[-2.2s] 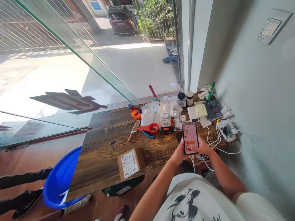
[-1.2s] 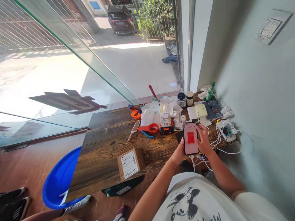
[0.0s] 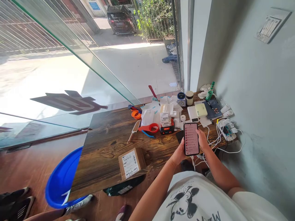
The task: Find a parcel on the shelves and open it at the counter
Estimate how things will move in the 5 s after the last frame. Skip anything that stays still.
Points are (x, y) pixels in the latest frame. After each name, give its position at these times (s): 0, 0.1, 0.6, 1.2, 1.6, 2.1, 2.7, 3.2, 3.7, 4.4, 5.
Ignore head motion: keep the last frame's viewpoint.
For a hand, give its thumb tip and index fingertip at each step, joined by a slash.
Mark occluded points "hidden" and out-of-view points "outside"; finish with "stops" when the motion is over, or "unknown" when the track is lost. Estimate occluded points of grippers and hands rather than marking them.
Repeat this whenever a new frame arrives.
left hand: (184, 139)/(190, 135) (184, 139)/(190, 135) (185, 139)/(191, 134) (184, 140)/(191, 135) (185, 140)/(192, 136) (185, 141)/(191, 135) (187, 146)/(188, 133) (187, 149)/(187, 134) (187, 152)/(188, 134) stops
right hand: (195, 129)/(190, 130) (195, 129)/(190, 130) (197, 133)/(194, 124) (201, 143)/(197, 128) (202, 142)/(198, 128) (199, 137)/(198, 125) (193, 152)/(191, 137) (196, 144)/(194, 133) (199, 145)/(196, 131) (200, 151)/(194, 140) (198, 156)/(194, 144)

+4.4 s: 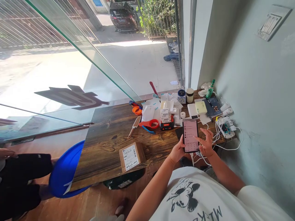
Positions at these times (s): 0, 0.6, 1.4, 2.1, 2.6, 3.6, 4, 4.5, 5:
black smartphone: (191, 135) (191, 136) (193, 137) (216, 117) (204, 127) (199, 131) stops
small cardboard parcel: (132, 157) (132, 157) (132, 157) (132, 157) (132, 157) (122, 164) (106, 169) (107, 168) (109, 168)
small knife: (133, 128) (133, 128) (133, 128) (133, 128) (133, 128) (130, 133) (128, 143) (138, 150) (148, 156)
pale knife sheath: (137, 122) (137, 122) (137, 122) (137, 122) (137, 122) (134, 126) (126, 138) (127, 136) (126, 141)
left hand: (185, 147)/(187, 130) (185, 147)/(187, 130) (189, 146)/(190, 131) (179, 151)/(179, 148) (135, 179)/(129, 177) (125, 172)/(133, 158) (107, 156)/(112, 150) (113, 133)/(115, 137) (122, 166)/(125, 150)
right hand: (198, 146)/(192, 135) (196, 151)/(192, 140) (191, 140)/(200, 126) (207, 126)/(222, 117) (198, 132)/(207, 125) (122, 139)/(127, 139) (125, 144)/(128, 150) (133, 153)/(142, 158) (142, 158)/(150, 163)

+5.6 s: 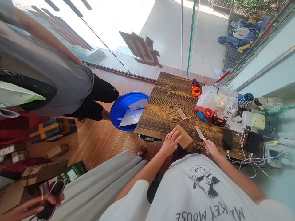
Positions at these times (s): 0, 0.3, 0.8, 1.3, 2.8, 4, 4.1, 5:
small cardboard parcel: (182, 137) (183, 132) (180, 129) (178, 129) (183, 129) (185, 132) stops
small knife: (204, 139) (207, 144) (199, 137) (197, 135) (203, 132) (203, 139) (203, 139) (200, 139)
left hand: (176, 145)/(183, 136) (179, 138)/(183, 126) (176, 135)/(174, 123) (176, 136)/(173, 124) (179, 136)/(179, 124) (181, 138)/(183, 125) stops
right hand: (203, 139)/(203, 144) (208, 144)/(207, 150) (200, 138)/(198, 144) (197, 136)/(196, 142) (202, 133)/(204, 139) (203, 138)/(203, 145) (202, 138)/(201, 145) (199, 139)/(201, 145)

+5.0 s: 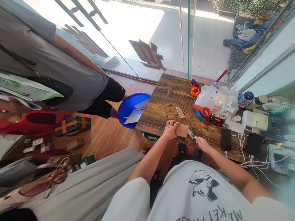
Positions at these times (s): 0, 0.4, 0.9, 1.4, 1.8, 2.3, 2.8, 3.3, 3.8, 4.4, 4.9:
small cardboard parcel: (181, 130) (181, 131) (181, 132) (181, 131) (188, 132) (201, 139) (197, 133) (196, 135) (191, 135) (190, 134) (182, 128)
small knife: (195, 137) (196, 136) (197, 135) (194, 142) (211, 139) (209, 131) (209, 124) (213, 131) (201, 136) (208, 134) (205, 131)
left hand: (176, 136)/(180, 124) (175, 137)/(180, 125) (175, 137)/(180, 125) (174, 136)/(182, 124) (180, 141)/(180, 128) (195, 151)/(192, 136) (189, 137)/(189, 121) (186, 141)/(190, 128) (182, 140)/(186, 128) (180, 137)/(185, 126) (179, 125)/(168, 119)
right hand: (194, 137)/(196, 144) (194, 137)/(197, 142) (196, 136)/(200, 139) (194, 142)/(197, 149) (211, 139)/(216, 146) (210, 131)/(209, 137) (210, 127)/(208, 132) (213, 134)/(209, 137) (201, 137)/(204, 140) (209, 136)/(213, 138) (207, 133)/(205, 135)

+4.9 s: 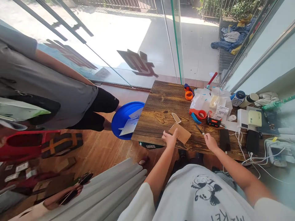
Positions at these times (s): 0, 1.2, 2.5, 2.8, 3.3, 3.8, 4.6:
small cardboard parcel: (180, 133) (177, 136) (178, 137) (180, 137) (182, 136) (185, 137) (190, 137)
small knife: (203, 133) (189, 126) stops
left hand: (176, 131)/(165, 126) (174, 131)/(172, 132) (175, 136)/(174, 137) (177, 137)/(177, 139) (180, 136)/(179, 137) (180, 138)/(179, 131) (184, 138)/(181, 136)
right hand: (205, 135)/(204, 137) (179, 133)/(180, 128) (180, 139)/(178, 136) (180, 140)/(179, 137) (183, 136)/(181, 134) (186, 142)/(183, 137) (195, 136)/(196, 128)

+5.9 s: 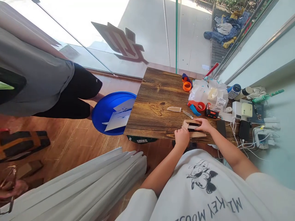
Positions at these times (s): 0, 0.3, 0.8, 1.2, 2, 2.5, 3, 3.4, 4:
small cardboard parcel: (194, 128) (194, 127) (192, 124) (197, 117) (200, 124) (201, 124) (194, 129) (194, 132) (192, 136)
left hand: (186, 131)/(184, 128) (186, 129)/(183, 129) (185, 124)/(182, 124) (189, 127)/(194, 124) (191, 141)/(200, 135) (192, 138)/(199, 137) (184, 132)/(188, 131) (190, 137)/(191, 134) (195, 132)/(195, 127)
right hand: (195, 130)/(192, 120) (194, 129)/(191, 120) (193, 125)/(190, 115) (198, 119)/(194, 105) (200, 127)/(194, 110) (201, 128)/(195, 109) (199, 131)/(198, 119) (198, 132)/(199, 124) (196, 134)/(199, 124)

